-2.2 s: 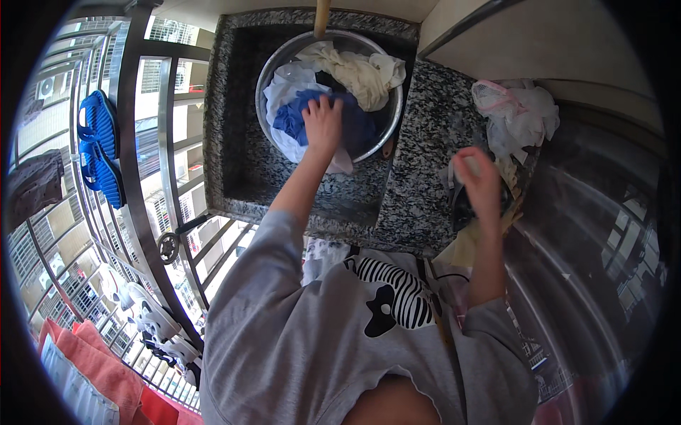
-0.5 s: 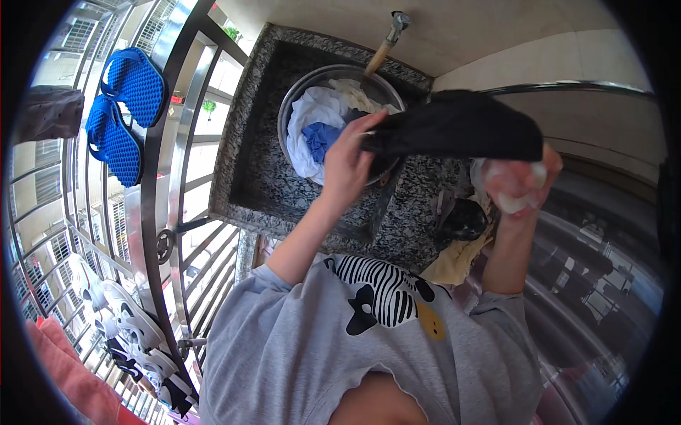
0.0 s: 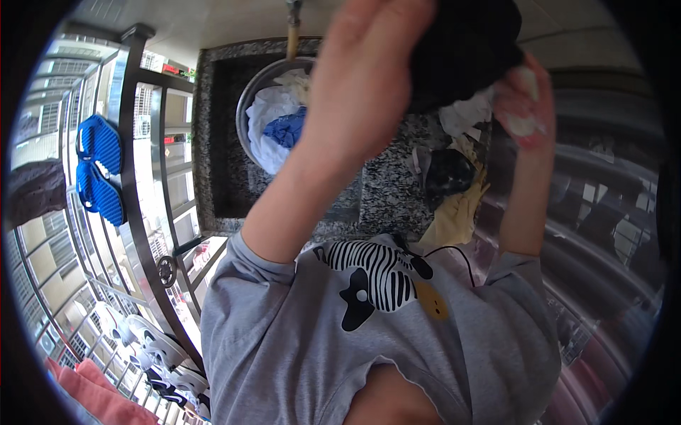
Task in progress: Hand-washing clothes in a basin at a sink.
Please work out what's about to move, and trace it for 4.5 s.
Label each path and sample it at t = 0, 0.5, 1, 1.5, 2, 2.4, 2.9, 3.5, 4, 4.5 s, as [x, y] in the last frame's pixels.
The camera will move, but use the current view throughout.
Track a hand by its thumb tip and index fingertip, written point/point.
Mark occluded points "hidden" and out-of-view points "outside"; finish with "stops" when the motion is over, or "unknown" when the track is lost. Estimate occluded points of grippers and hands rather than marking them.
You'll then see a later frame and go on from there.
black garment: [463, 48] [390, 117] [385, 127] [383, 121] [388, 146] [400, 143] [376, 159] [384, 158] [465, 115] [414, 125]
pale soap pieces: [521, 104] [448, 100] [408, 101] [416, 110] [423, 119] [442, 128] [422, 130] [399, 132] hidden hidden
left hand: [447, 40]/outside [363, 191]/[360, 182] [368, 197]/[363, 188] [366, 204]/[362, 195] [393, 119]/[385, 104] [401, 182]/[400, 164] [370, 197]/[363, 188] [370, 191]/[366, 182] [419, 116]/[450, 84] [370, 195]/[359, 181]
right hand: [532, 60]/[525, 80] [378, 136]/[382, 133] [392, 108]/[397, 108] [374, 155]/[378, 155] [431, 104]/[420, 101] [447, 113]/[441, 113] [380, 139]/[381, 139] [393, 132]/[398, 129] [448, 126]/[433, 116] [381, 163]/[388, 161]

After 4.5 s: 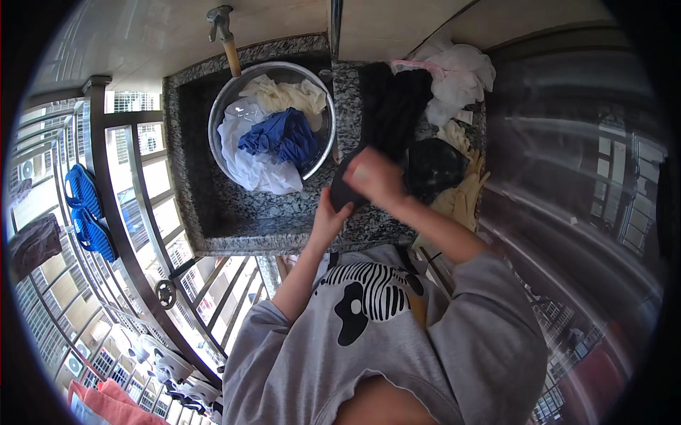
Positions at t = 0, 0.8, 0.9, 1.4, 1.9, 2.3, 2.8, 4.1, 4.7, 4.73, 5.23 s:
black garment: [388, 117] [385, 119] [382, 141] [384, 132] [394, 124] [369, 152] [372, 127] [380, 126] [376, 125] [377, 128] [374, 147]
left hand: [350, 201]/[338, 186] [353, 197]/[343, 197] [355, 199]/[345, 198] [367, 189]/[361, 168] [378, 138]/[378, 134] [350, 209]/[344, 217] [339, 207]/[339, 211] [355, 197]/[343, 188] [350, 199]/[343, 194] stops
right hand: [355, 165]/[363, 162] [360, 144]/[362, 140] [370, 120]/[372, 115] [397, 85]/[400, 88] [435, 99]/[431, 103] [358, 98]/[360, 98] [356, 118]/[358, 117] [352, 152]/[354, 147] [348, 142]/[355, 139] [348, 151]/[354, 147] [364, 110]/[369, 107]

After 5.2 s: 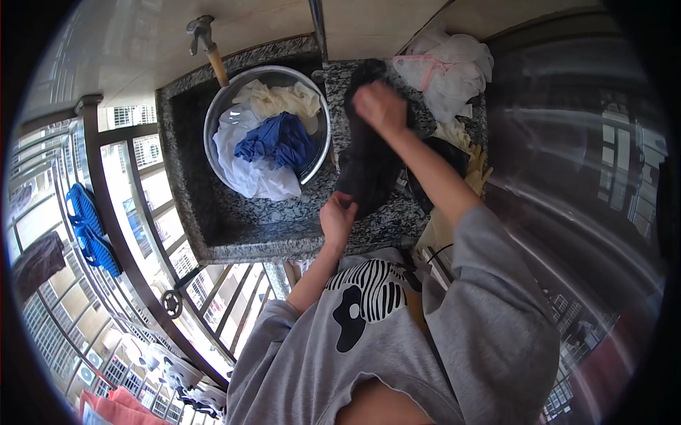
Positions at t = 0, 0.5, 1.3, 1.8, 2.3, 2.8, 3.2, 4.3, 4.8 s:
black garment: [368, 149] [370, 140] [392, 146] [372, 138] [368, 151] [376, 139] [382, 154] [360, 145] [353, 144]
pale soap pieces: hidden hidden hidden [363, 166] [383, 146] [403, 128] [418, 113] [351, 162] [371, 142]
left hand: [353, 203]/[346, 199] [357, 179]/[356, 172] [381, 160]/[386, 120] [362, 195]/[344, 170] [354, 190]/[340, 176] [371, 171]/[355, 159] [385, 138]/[379, 111] [359, 190]/[351, 175] [362, 186]/[354, 155]
right hand: [355, 112]/[360, 109] [375, 94]/[379, 92] [410, 113]/[410, 117] [358, 151]/[364, 147] [358, 117]/[363, 114] [380, 92]/[384, 94] [419, 86]/[414, 95] [345, 146]/[353, 146] [362, 137]/[369, 135]

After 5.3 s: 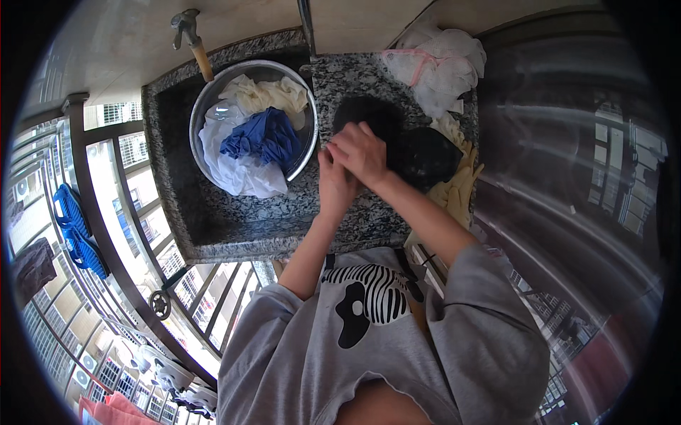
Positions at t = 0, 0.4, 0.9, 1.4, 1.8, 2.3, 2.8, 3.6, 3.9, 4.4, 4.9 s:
black garment: [367, 122] [357, 127] [367, 116] [374, 126] [380, 124] [389, 133] [363, 147] [352, 144] [331, 160] stops
white garment: [227, 163] [227, 163] [227, 163] [227, 163] [227, 163] [227, 163] [227, 163] [227, 163] [227, 163] [227, 163] [248, 161]
blue garment: [263, 137] [263, 137] [263, 137] [263, 137] [263, 137] [263, 137] [263, 137] [263, 137] [269, 134] [284, 145] [268, 144]
pale soap pieces: hidden hidden hidden hidden [421, 103] hidden hidden [353, 163] [389, 124] [375, 152] [375, 126]
left hand: [350, 168]/[343, 137] [344, 168]/[341, 153] [342, 170]/[336, 149] [343, 170]/[341, 147] [348, 156]/[341, 131] [364, 169]/[352, 144] [375, 172]/[358, 132] [359, 182]/[340, 149] [277, 135]/[256, 114] [284, 139]/[271, 129] [245, 126]/[236, 115]
right hand: [338, 133]/[344, 131] [351, 112]/[360, 112] [342, 116]/[349, 119] [356, 110]/[365, 111] [421, 75]/[416, 86] [380, 85]/[389, 90] [377, 116]/[380, 122] [345, 144]/[354, 146] [377, 122]/[384, 121] [360, 145]/[371, 144] [364, 118]/[373, 120]

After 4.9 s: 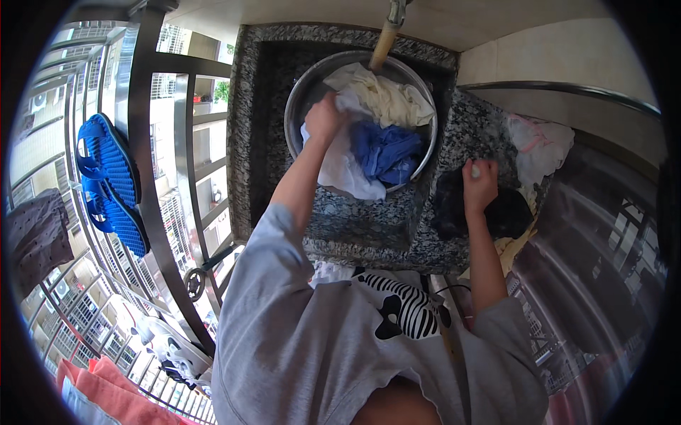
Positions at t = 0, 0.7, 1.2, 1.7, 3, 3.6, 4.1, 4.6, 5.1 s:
white garment: [338, 154] [363, 121] [358, 114] [351, 120] [510, 215] [446, 176] [449, 171] [451, 180] [458, 176]
pale soap pieces: [476, 171] [479, 170] [476, 172] [457, 204] hidden hidden hidden hidden [529, 171]
left hand: [346, 116]/[338, 100] [377, 141]/[373, 112] [369, 117]/[371, 98] [330, 100]/[320, 97] [487, 404]/[569, 356] [419, 227]/[410, 214] [420, 233]/[413, 228] [406, 211]/[418, 200] [425, 242]/[425, 232]
right hand: [469, 160]/[475, 164] [472, 159]/[477, 164] [473, 163]/[479, 167] [452, 206]/[461, 193] [488, 221]/[485, 217] [465, 146]/[467, 145] [443, 166]/[449, 165] [471, 108]/[479, 96] [512, 173]/[518, 167]

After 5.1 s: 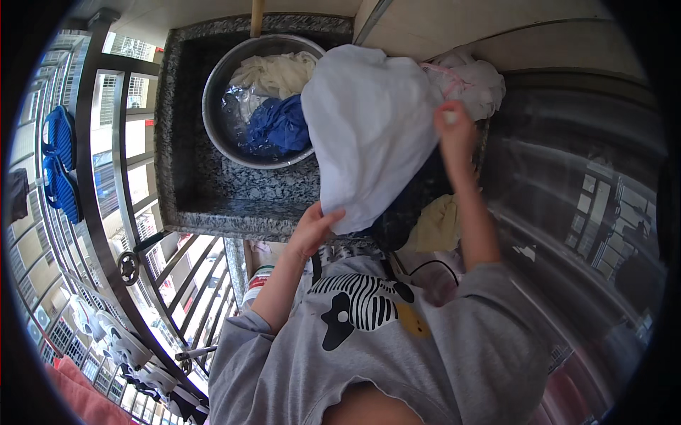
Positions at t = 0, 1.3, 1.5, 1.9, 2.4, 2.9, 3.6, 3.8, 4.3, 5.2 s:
pale soap pieces: [450, 116] hidden hidden [387, 72] hidden hidden hidden hidden hidden hidden
left hand: [340, 206]/[344, 198] [343, 214]/[334, 218] [345, 223]/[342, 218] [297, 166]/[327, 160] [332, 207]/[329, 201] [332, 215]/[329, 207] [337, 214]/[333, 205] [339, 220]/[335, 210] [314, 173]/[342, 166] [330, 203]/[333, 205]
right hand: [431, 121]/[437, 114] [353, 134]/[360, 132] [380, 99]/[388, 97] [384, 70]/[388, 58] [354, 166]/[355, 160] [360, 131]/[364, 129] [346, 139]/[350, 136] [402, 77]/[409, 75] [395, 60]/[388, 64] [345, 180]/[349, 179]

